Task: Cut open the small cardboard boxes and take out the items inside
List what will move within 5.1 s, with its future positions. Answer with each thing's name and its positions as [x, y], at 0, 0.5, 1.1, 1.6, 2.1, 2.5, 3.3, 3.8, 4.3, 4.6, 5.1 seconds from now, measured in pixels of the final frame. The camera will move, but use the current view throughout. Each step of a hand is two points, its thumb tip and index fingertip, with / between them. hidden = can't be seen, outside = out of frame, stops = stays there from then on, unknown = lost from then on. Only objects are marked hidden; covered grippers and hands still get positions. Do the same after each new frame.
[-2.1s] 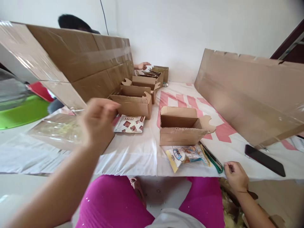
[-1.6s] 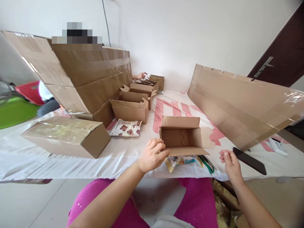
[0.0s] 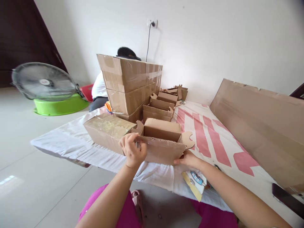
empty open cardboard box: [161, 143] [157, 141] [158, 134] [155, 126] [152, 126] [157, 127] [163, 126] stops
colorful snack pouch: [197, 182] [197, 182] [197, 182] [197, 182] [202, 179] [201, 181] [203, 174] [199, 131] [188, 146] [174, 151] [159, 143]
left hand: [140, 142]/[139, 135] [164, 160]/[157, 163] [162, 149]/[159, 153] [159, 140]/[156, 143] [160, 140]/[158, 141] [158, 137]/[155, 133] [195, 174]/[194, 170] [193, 128]/[190, 128] [186, 151]/[184, 146] [170, 152]/[168, 146] [152, 143]/[146, 136]
right hand: [173, 163]/[173, 154] [183, 140]/[182, 138] [175, 141]/[173, 139] [191, 154]/[189, 148] [216, 176]/[215, 169] [212, 180]/[212, 170] [217, 181]/[216, 176] [209, 135]/[210, 135] [199, 155]/[200, 155] [186, 161]/[186, 159] [185, 163]/[184, 163]

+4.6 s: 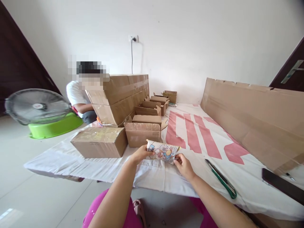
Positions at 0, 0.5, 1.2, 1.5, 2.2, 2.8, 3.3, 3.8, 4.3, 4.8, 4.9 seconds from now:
colorful snack pouch: [162, 152] [147, 147] [144, 140] [144, 136] [148, 138] stops
small cardboard box with yellowish tape: [100, 142] [100, 142] [100, 142] [100, 142] [103, 146] [178, 159] [183, 159] [182, 158] [181, 158] [183, 158] [183, 159]
green utility knife: [221, 179] [221, 179] [221, 179] [221, 179] [221, 179] [221, 179] [219, 175] [188, 140] [175, 143] [193, 143] [183, 144]
left hand: [156, 154]/[156, 149] [141, 149]/[135, 143] [145, 145]/[137, 138] [145, 141]/[138, 134] [96, 137]/[89, 135] [168, 155]/[160, 150] [166, 153]/[162, 147] [164, 153]/[161, 152] [163, 154]/[160, 151] [164, 153]/[163, 149] [164, 154]/[163, 149]
right hand: [175, 160]/[176, 159] [175, 162]/[175, 163] [175, 164]/[175, 165] [175, 164]/[175, 165] [175, 164]/[174, 165] [193, 156]/[190, 154] [221, 175]/[221, 170] [202, 144]/[195, 136] [193, 145]/[180, 144] [212, 145]/[199, 141] [201, 146]/[188, 143]

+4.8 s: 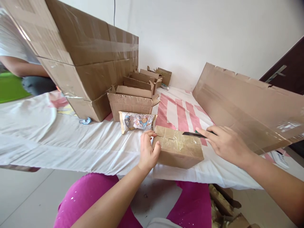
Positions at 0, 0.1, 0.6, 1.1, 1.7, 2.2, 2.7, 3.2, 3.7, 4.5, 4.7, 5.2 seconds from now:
small cardboard box with yellowish tape: [178, 148] [178, 148] [177, 150] [178, 148] [178, 148] [179, 149] [182, 152] [184, 152] [182, 149] stops
green utility knife: [197, 134] [186, 135] [184, 137] [201, 141] [206, 143] [216, 148] [213, 155] [215, 175] stops
small white sticker: hidden hidden hidden hidden hidden hidden hidden hidden [157, 143] [157, 143] [157, 142] [164, 151]
left hand: [157, 142]/[156, 137] [156, 142]/[156, 137] [156, 142]/[157, 138] [156, 141]/[157, 137] [157, 141]/[163, 138] [158, 141]/[164, 136] [164, 151]/[167, 144] [171, 163]/[171, 166] [149, 136]/[149, 133] [158, 144]/[158, 138] [158, 144]/[157, 138] [164, 149]/[162, 147]
right hand: [212, 137]/[198, 131] [201, 137]/[186, 132] [191, 138]/[179, 135] [215, 139]/[199, 137] [214, 143]/[201, 141] [230, 150]/[214, 144] [213, 159]/[209, 149] [220, 160]/[213, 149] [186, 163]/[191, 154] [185, 162]/[190, 154] [185, 162]/[190, 154] [188, 173]/[193, 153]

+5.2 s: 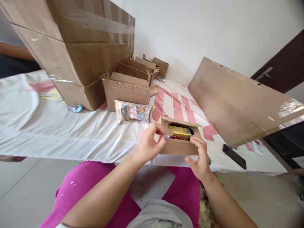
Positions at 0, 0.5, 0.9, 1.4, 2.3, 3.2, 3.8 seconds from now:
small cardboard box with yellowish tape: [180, 136] [183, 136] [182, 137] [182, 136] [183, 148] stops
small white sticker: [167, 137] [211, 150] [225, 166] hidden hidden hidden hidden
left hand: [165, 136]/[163, 134] [176, 150]/[180, 152] [172, 144]/[174, 140] [168, 141]/[171, 125] [165, 143]/[167, 122] [152, 142]/[165, 133] [170, 148]/[172, 137]
right hand: [186, 157]/[191, 141] [212, 151]/[211, 151] [224, 164]/[228, 169] [207, 147]/[209, 141] [212, 151]/[212, 135] [195, 148]/[208, 129] [192, 146]/[197, 128]

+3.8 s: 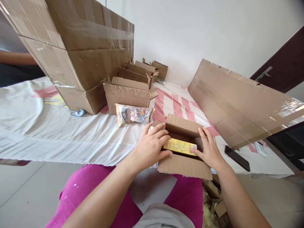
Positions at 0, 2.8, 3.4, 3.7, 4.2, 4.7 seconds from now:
small cardboard box with yellowish tape: [183, 148] [160, 131] [149, 124] [148, 125] [150, 126] [151, 125]
yellow snack carton: [181, 147] hidden [185, 148] [185, 148] [185, 148] [191, 151]
left hand: [169, 150]/[172, 139] [138, 131]/[135, 130] [133, 124]/[127, 113] [155, 143]/[161, 140] [152, 130]/[155, 122] [173, 156]/[178, 157]

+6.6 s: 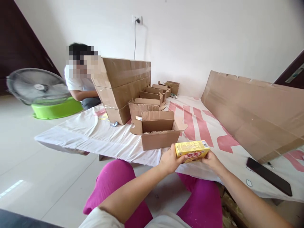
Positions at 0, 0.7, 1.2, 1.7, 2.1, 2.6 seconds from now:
yellow snack carton: [192, 151] [163, 151] [164, 151] [163, 149] [156, 148] [156, 148]
left hand: [186, 156]/[178, 149] [147, 147]/[141, 140] [145, 129]/[141, 123] [146, 128]/[146, 126] stops
right hand: [197, 158]/[196, 148] [172, 154]/[174, 148] [170, 156]/[174, 149] [171, 154]/[177, 145] [179, 143]/[179, 138] [164, 134]/[162, 133]

